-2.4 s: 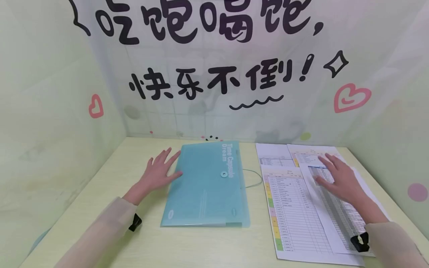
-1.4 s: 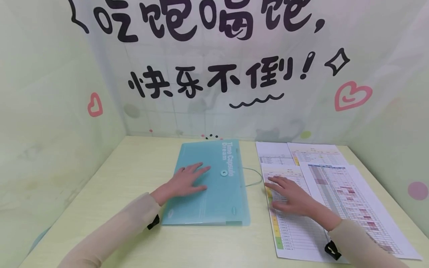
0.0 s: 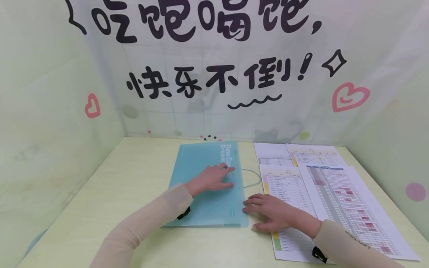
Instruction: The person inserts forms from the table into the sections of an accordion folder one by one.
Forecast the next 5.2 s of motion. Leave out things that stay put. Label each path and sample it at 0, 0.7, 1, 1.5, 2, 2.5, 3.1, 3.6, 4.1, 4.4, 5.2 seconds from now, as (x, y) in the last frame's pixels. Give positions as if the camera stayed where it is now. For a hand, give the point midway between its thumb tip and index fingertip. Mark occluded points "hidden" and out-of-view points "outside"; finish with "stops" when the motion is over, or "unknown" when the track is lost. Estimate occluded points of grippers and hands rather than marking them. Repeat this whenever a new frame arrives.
left hand: (228, 176) (231, 177) (233, 177) (233, 178) (235, 178) (234, 172) (232, 166) (228, 157) (223, 149) (219, 144) (217, 141)

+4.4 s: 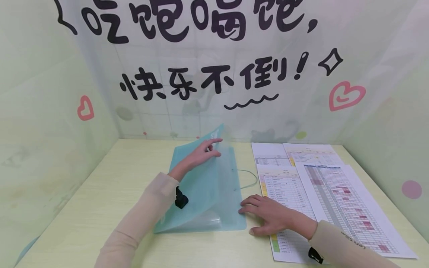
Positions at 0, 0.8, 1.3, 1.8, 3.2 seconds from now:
right hand: (238, 221) (238, 220) (238, 218) (249, 202) (303, 179)

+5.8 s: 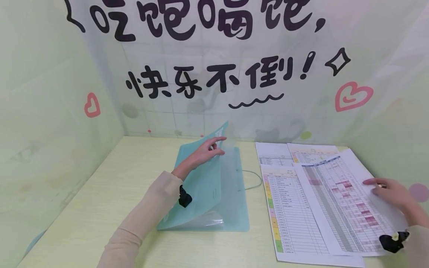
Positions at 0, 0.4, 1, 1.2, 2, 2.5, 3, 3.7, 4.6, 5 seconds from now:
form with blue header and red cells: (345, 201) (341, 188) (329, 175) (324, 172) (307, 167) (289, 165) (272, 165) (257, 166) (249, 167) (242, 171)
right hand: (362, 186) (357, 175) (347, 165) (342, 164) (322, 159) (304, 155) (289, 154) (273, 155) (263, 159) (258, 160)

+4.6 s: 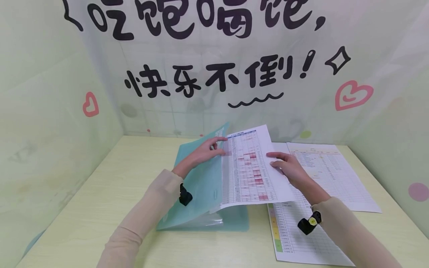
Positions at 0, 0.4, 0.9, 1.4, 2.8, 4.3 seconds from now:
form with blue header and red cells: (248, 167) (242, 170) (235, 172) (232, 174) (230, 173) (229, 176)
right hand: (263, 158) (257, 160) (247, 160) (242, 162) (233, 179) (222, 181)

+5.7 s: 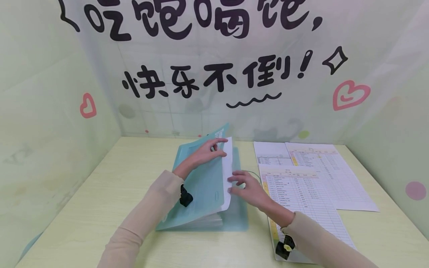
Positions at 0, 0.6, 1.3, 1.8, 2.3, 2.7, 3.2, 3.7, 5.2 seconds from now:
right hand: (222, 184) (224, 179) (234, 171) (263, 162) (287, 165) (299, 172) (311, 180) (316, 185) (311, 185)

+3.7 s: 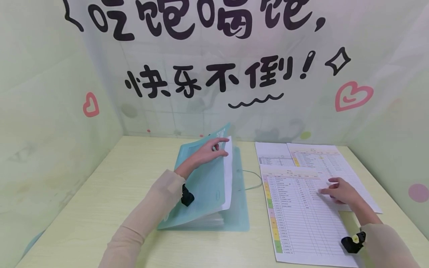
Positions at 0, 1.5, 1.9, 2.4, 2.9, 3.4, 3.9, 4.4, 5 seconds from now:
form with multicolored side strip: (304, 211) (302, 210) (299, 193) (294, 178) (294, 162) (282, 166) (271, 172) (259, 175) (253, 176)
right hand: (318, 186) (312, 186) (313, 173) (313, 160) (317, 149) (304, 155) (292, 161) (281, 162) (272, 162)

